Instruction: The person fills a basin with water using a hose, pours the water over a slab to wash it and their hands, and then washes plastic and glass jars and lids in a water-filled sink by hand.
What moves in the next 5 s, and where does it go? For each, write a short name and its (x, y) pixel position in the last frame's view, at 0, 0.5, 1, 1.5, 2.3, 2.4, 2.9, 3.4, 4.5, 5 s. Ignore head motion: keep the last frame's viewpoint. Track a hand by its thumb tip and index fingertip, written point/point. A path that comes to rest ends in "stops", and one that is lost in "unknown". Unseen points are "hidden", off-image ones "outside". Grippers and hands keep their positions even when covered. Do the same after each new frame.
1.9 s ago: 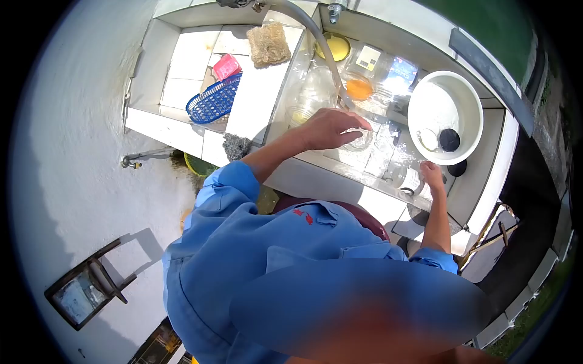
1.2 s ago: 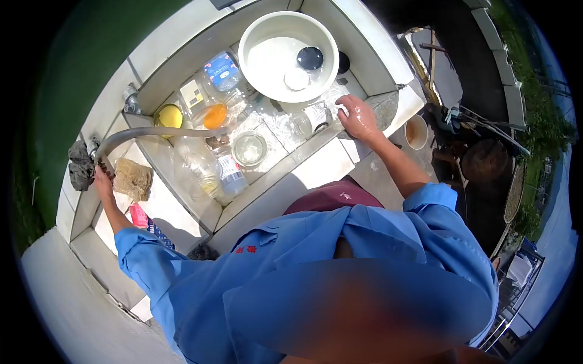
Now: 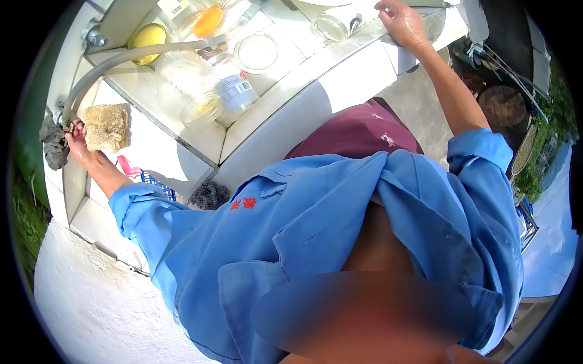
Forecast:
white plastic basin: (323, 2) (323, 2) (323, 2) outside outside outside outside outside outside outside
left hand: (67, 136)/(77, 123) (68, 133)/(77, 120) (142, 33)/(134, 29) outside/(303, 3) outside unknown
right hand: (379, 13)/(376, 6) (382, 12)/(378, 6) (379, 15)/(378, 13) (381, 18)/(380, 14) (380, 13)/(381, 12) (381, 12)/(381, 12) (383, 17)/(379, 16) (381, 18)/(379, 16) (445, 101)/(444, 98) (437, 138)/(434, 137)

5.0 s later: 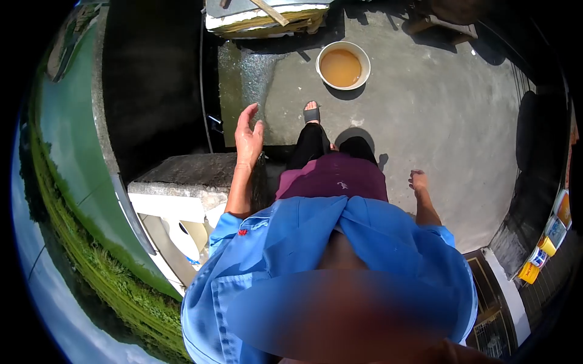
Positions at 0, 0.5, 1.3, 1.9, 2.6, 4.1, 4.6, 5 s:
white bucket with handle: (343, 66) (343, 66) (343, 67) (370, 76) (443, 103) (449, 102) stops
left hand: (261, 122)/(256, 105) (308, 71)/(307, 77) (324, 80)/(322, 73) (258, 183)/(256, 182) (278, 203)/(275, 202) (323, 229)/(322, 224) (311, 175)/(308, 172) (252, 65)/(250, 62)
right hand: (411, 172)/(410, 170) (343, 115)/(338, 114) (347, 54)/(344, 54) (394, 69)/(394, 72) (451, 101)/(450, 104) (422, 132)/(421, 132) (393, 79)/(393, 81) (349, 34)/(347, 35)

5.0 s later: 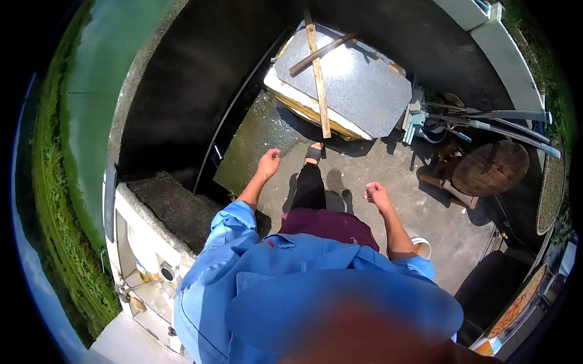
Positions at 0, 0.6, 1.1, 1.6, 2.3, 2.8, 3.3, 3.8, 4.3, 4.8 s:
long pale wooden slat: (318, 77) (318, 81) (325, 73) (354, 54) outside outside stops
dark brown wooden stick: (321, 53) (324, 52) (334, 53) (308, 37) (265, 184) (263, 218) (264, 218) (282, 82) (343, 28) (445, 29)
left hand: (278, 158)/(278, 151) (323, 65)/(308, 58) (340, 88)/(333, 86) (351, 59)/(337, 60) (267, 164)/(272, 167) (266, 198)/(270, 202) (264, 199)/(269, 202) (300, 73)/(300, 67) (397, 62)/(394, 58) (326, 89)/(319, 83)
right hand: (368, 187)/(366, 186) (366, 216)/(366, 216) (363, 131)/(371, 124) (415, 90)/(414, 84) (496, 20)/(496, 10) outside outside (378, 65)/(371, 56) (387, 96)/(380, 82) (435, 93)/(439, 84)

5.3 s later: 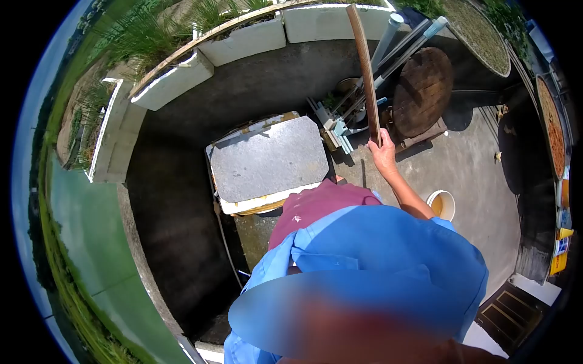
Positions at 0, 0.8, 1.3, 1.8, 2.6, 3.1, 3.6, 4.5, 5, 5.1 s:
dark brown wooden stick: (368, 75) (409, 130) (361, 119) (351, 92) (350, 84) (345, 79) (347, 85) hidden hidden hidden
left hand: (263, 257)/(262, 255) (274, 262)/(272, 260) (285, 267)/(284, 265) (307, 275)/(305, 274) (328, 292)/(325, 291) (351, 283)/(348, 284) (368, 290)/(364, 289) (419, 285)/(415, 284) (418, 285)/(414, 284) (414, 294)/(411, 293)
right hand: (370, 140)/(373, 133) (401, 185)/(402, 179) (371, 149)/(369, 142) (353, 81)/(351, 83) (362, 65)/(354, 65) (353, 73)/(352, 76) (355, 135)/(355, 137) (309, 232)/(309, 231) (288, 351)/(289, 353) outside

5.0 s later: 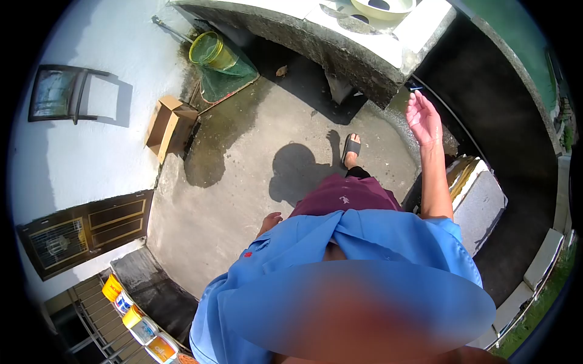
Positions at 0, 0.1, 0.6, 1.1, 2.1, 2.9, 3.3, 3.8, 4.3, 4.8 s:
white plastic basin: (383, 6) (383, 6) outside (390, 14) (380, 21) (375, 12) (379, 5) outside outside outside
left hand: (279, 219)/(279, 213) (273, 209)/(273, 204) (269, 165)/(269, 163) outside (328, 17)/(328, 20) (332, 11)/(337, 7) (325, 14)/(327, 17) (339, 3)/(341, 4) outside outside
right hand: (423, 98)/(416, 92) (416, 62)/(407, 57) (382, 10)/(373, 15) (387, 27)/(386, 38) (404, 26)/(410, 28) (368, 21)/(369, 27) (386, 7)/(396, 11) outside (394, 5)/(417, 10) (358, 9)/(361, 15)

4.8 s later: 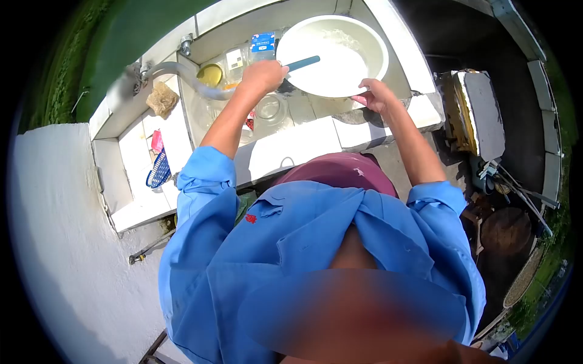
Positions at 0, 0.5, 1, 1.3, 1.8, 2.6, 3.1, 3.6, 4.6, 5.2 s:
white plastic basin: (332, 56) (320, 44) (315, 43) (311, 35) (342, 12) (386, 36) (396, 28) (395, 23) stops
grey hose with teal tip: (214, 93) (202, 99) (199, 110) (199, 110) (209, 110) (209, 65) (210, 64) (203, 55) (221, 53) (209, 56)
left hand: (287, 67)/(276, 73) (272, 66)/(261, 69) (264, 69)/(255, 72) (265, 71)/(257, 74) (277, 80)/(269, 82) (299, 34)/(294, 35) (302, 33)/(300, 35) (301, 15)/(297, 18) (299, 17)/(298, 21) (304, 19)/(299, 23)
right hand: (361, 85)/(358, 85) (337, 85)/(336, 83) (339, 71)/(334, 77) (335, 64)/(336, 62) (391, 39)/(403, 14) (400, 75)/(398, 73) (407, 65)/(404, 63) (408, 59)/(406, 58) (410, 56)/(406, 54) (407, 56)/(407, 53)

